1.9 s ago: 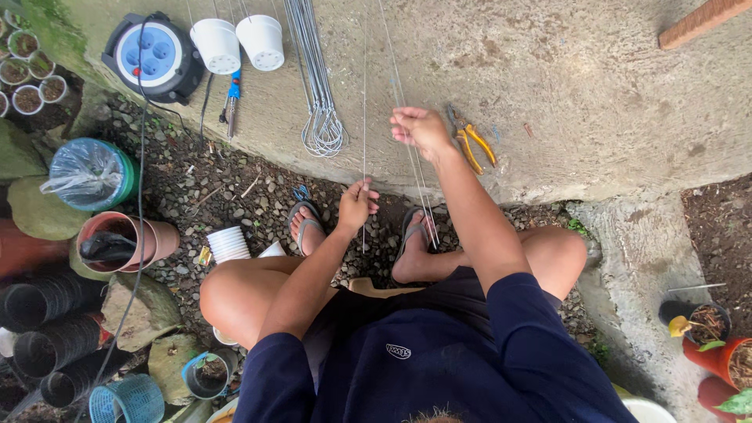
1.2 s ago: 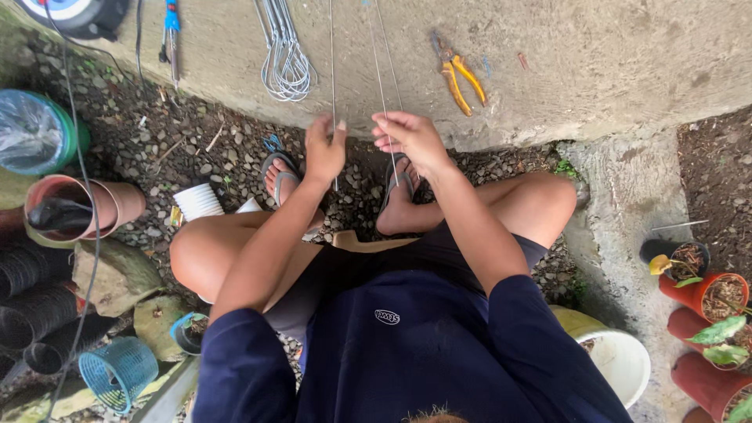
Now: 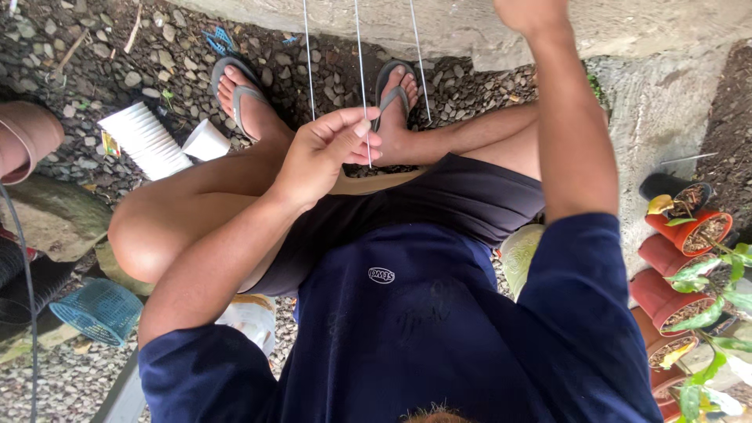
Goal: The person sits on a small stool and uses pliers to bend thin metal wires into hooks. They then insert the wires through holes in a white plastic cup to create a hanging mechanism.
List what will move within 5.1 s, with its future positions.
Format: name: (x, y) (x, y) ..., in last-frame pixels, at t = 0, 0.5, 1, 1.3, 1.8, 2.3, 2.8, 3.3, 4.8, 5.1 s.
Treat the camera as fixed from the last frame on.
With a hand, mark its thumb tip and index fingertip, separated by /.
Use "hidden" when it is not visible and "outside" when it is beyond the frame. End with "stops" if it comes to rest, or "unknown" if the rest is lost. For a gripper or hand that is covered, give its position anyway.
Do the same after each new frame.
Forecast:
yellow-handled pliers: hidden (450, 156) (439, 152) (438, 152) (436, 153) (437, 157) (435, 160) (432, 162) (440, 156) (433, 173)
three-strand metal wire hanger: (361, 71) (371, 76) (373, 93) stops
left hand: (362, 125)/(377, 112) (373, 136)/(384, 122) (377, 137)/(382, 130) (376, 138)/(383, 130) (376, 138)/(382, 132) (377, 141)/(384, 132) (378, 137)/(381, 133) (378, 139)/(386, 134) (379, 140)/(384, 140) (378, 142)/(383, 142)

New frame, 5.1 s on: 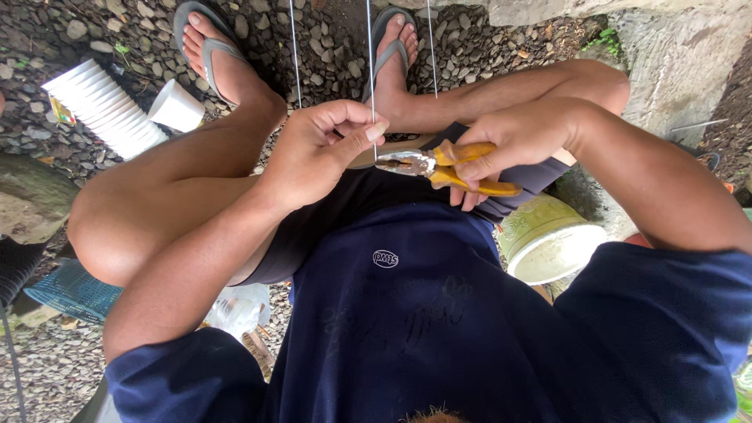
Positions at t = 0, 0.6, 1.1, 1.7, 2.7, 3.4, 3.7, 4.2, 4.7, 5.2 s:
yellow-handled pliers: (442, 167) (441, 164) (442, 164) (440, 162) (471, 52) outside stops
three-strand metal wire hanger: (371, 66) (371, 64) (373, 58) (372, 61) (346, 15) outside outside outside outside outside
left hand: (377, 129)/(383, 128) (376, 132)/(383, 131) (376, 134)/(383, 132) (378, 135)/(382, 134) (358, 119)/(362, 111) (368, 129)/(363, 96) (369, 136)/(367, 104) (375, 137)/(369, 99) (364, 121)/(364, 87) (309, 59)/(308, 36)
right hand: (462, 176)/(471, 190) (460, 169)/(470, 192) (462, 181)/(475, 191) (458, 195)/(467, 186) (480, 86)/(480, 81) (461, 9)/(485, 1) (357, 56)/(354, 52) (303, 50)/(284, 94) (422, 32)/(402, 58) (404, 20)/(400, 19)

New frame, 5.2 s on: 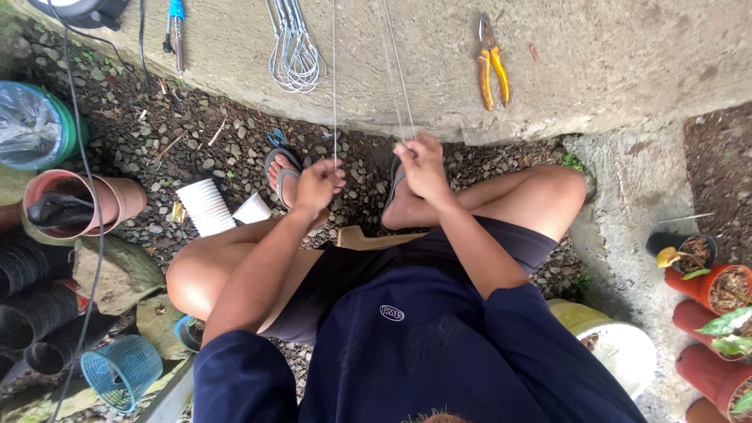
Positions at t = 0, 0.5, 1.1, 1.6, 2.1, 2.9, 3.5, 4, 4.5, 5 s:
yellow-handled pliers: (490, 61) (490, 61) (490, 61) (500, 86) (510, 111) (448, 230) stops
three-strand metal wire hanger: (382, 71) (384, 102) (371, 115) (380, 139) (380, 141) (379, 154) stops
left hand: (341, 173)/(342, 161) (335, 153)/(325, 143) (374, 186)/(382, 184) (379, 188)/(388, 190) (381, 192)/(389, 190) (384, 190)/(386, 194) stops
right hand: (398, 147)/(397, 147) (383, 144)/(376, 153) (372, 170)/(363, 168) unknown

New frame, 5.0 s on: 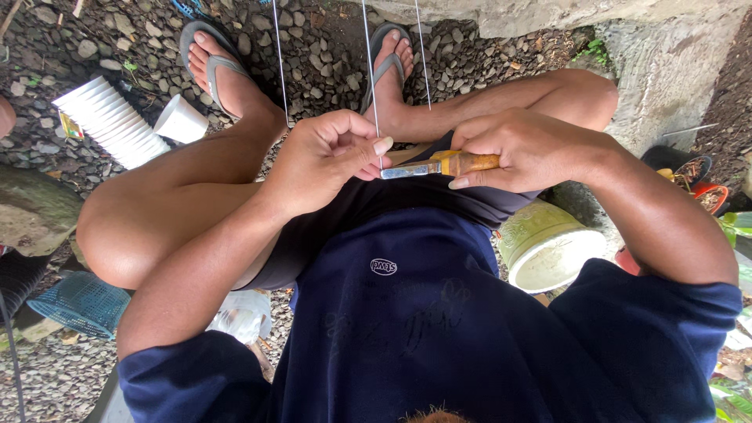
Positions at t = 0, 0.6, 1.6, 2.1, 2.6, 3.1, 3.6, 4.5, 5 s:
yellow-handled pliers: (448, 165) (444, 165) (447, 159) (440, 147) (441, 177) (442, 175) (440, 176) (438, 166) outside
three-strand metal wire hanger: (371, 71) (370, 68) (370, 66) (362, 63) (365, 64) (366, 65) (364, 62) (364, 66) outside
left hand: (380, 143)/(381, 144) (379, 137)/(378, 145) (383, 142)/(382, 150) (375, 139)/(375, 145) (376, 148)/(376, 151) (376, 149)/(378, 153) (375, 151)/(377, 154) (374, 150)/(376, 151) (363, 133)/(361, 122)
right hand: (457, 189)/(464, 174) (449, 189)/(445, 164) (459, 148)/(460, 120) (458, 158)/(467, 143) (456, 185)/(465, 202) (456, 172)/(476, 191) (462, 204)/(476, 190) (449, 197)/(446, 183) outside

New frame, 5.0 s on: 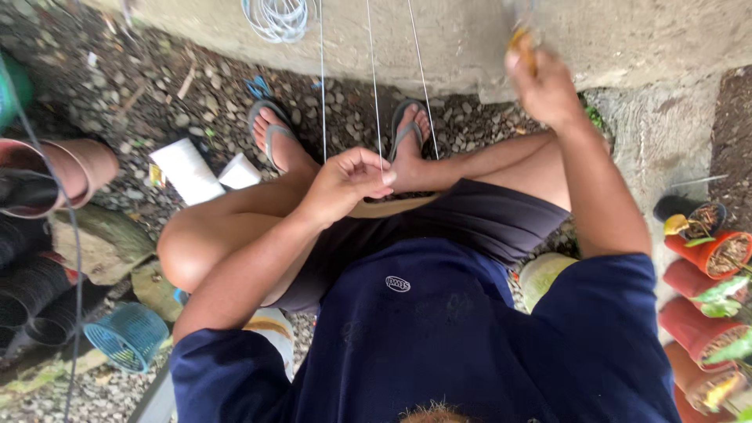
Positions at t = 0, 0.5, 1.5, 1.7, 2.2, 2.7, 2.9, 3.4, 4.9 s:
yellow-handled pliers: (523, 42) (518, 6) (518, 6) (518, 6) (518, 6) (518, 6) (518, 6) (518, 6) (452, 167)
three-strand metal wire hanger: (375, 78) (364, 36) (333, 50) (359, 40) (391, 3) (361, 19) (345, 21) (358, 53) (383, 98)
left hand: (386, 176)/(386, 170) (385, 176)/(384, 157) (392, 185)/(391, 161) (389, 178)/(388, 155) (346, 130)/(346, 113) (330, 105)/(333, 105) (343, 118)/(354, 120) (369, 143)/(372, 126) (389, 154)/(392, 160)
right hand: (508, 63)/(513, 73) (478, 48)/(497, 46) (330, 119)/(315, 147) (371, 108)/(360, 138) (413, 73)/(413, 87) (354, 84)/(346, 90) (347, 85)/(339, 82) (472, 39)/(536, 15) (462, 187)/(452, 169)

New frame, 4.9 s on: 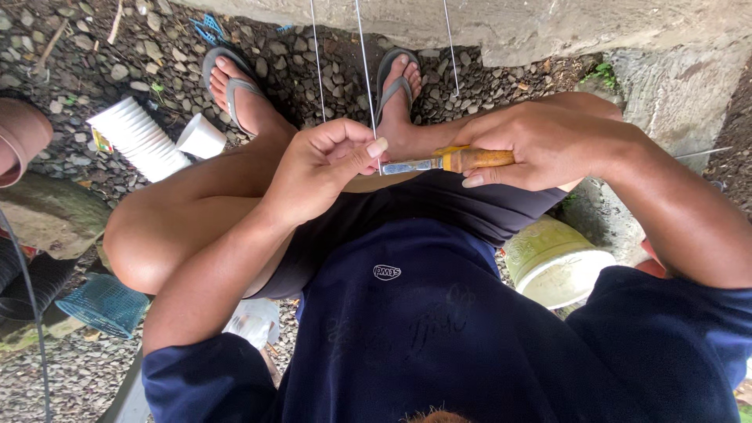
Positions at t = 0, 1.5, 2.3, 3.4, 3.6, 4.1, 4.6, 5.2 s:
yellow-handled pliers: (452, 160) (451, 166) (443, 165) (450, 181) (444, 178) (445, 181) (443, 181) (439, 178)
three-strand metal wire hanger: (367, 71) (370, 80) (373, 83) (365, 86) (370, 84) (371, 84) (372, 84) (363, 75)
left hand: (375, 147)/(379, 152) (380, 150)/(381, 156) (380, 149)/(383, 155) (377, 154)/(377, 159) stops
right hand: (464, 187)/(451, 161) (463, 193)/(452, 151) (452, 163)/(461, 135) (465, 201)/(467, 195) (458, 192)/(470, 204) (456, 183)/(489, 200) (454, 207)/(471, 209) (444, 200)/(451, 199)

